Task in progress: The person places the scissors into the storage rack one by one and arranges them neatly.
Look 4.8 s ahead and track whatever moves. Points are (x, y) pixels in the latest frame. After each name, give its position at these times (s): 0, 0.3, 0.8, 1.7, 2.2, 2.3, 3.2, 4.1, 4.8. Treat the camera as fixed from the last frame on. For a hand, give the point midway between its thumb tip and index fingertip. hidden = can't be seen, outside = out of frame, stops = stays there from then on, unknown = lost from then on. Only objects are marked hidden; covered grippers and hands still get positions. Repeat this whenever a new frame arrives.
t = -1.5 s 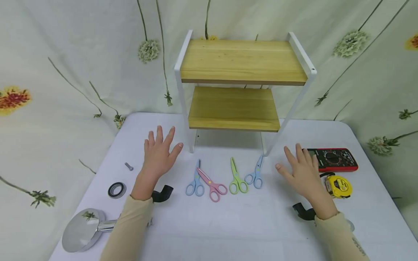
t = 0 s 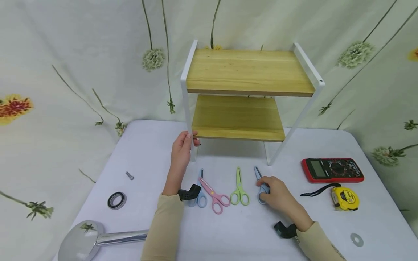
blue scissors: (262, 186) (261, 185) (245, 149) (199, 73) stops
green scissors: (240, 188) (240, 188) (240, 188) (240, 188) (240, 188) (240, 188) (240, 188) (245, 184) (248, 186)
right hand: (251, 190) (250, 188) (237, 162) (185, 79) (189, 77) (190, 75) (232, 186) (240, 189) (239, 189)

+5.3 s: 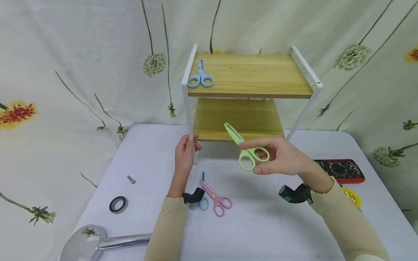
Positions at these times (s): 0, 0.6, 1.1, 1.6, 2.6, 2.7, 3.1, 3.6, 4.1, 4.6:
green scissors: (245, 148) (238, 66) (227, 76) stops
pink scissors: (216, 199) (216, 199) (216, 199) (216, 199) (216, 199) (216, 199) (216, 197) (223, 194) (228, 186) (232, 181)
right hand: (238, 160) (222, 78) (218, 81) (221, 80) (210, 192) (210, 194) (209, 199) (215, 196) (220, 191) (224, 186)

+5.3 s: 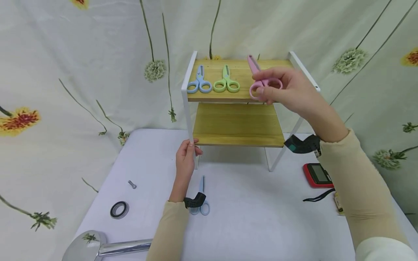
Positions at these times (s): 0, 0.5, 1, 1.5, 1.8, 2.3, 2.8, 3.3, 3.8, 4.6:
blue scissors: (201, 198) (201, 198) (201, 198) (201, 198) (201, 198) (201, 198) (201, 198) (203, 199) (206, 199) (214, 195)
right hand: (245, 87) (238, 85) (237, 83) (242, 78) (252, 89) (224, 156) (202, 183) (196, 208) (195, 204) (205, 201)

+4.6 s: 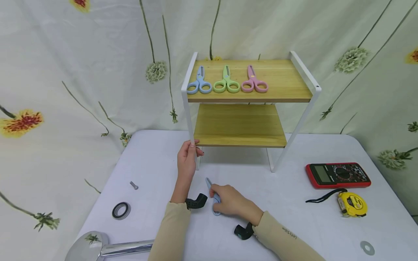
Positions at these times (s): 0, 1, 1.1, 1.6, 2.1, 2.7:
blue scissors: (215, 196) (246, 149) (252, 137) (282, 68) (274, 78) (274, 78)
right hand: (206, 201) (237, 158) (243, 143) (269, 68) (264, 76) (265, 71)

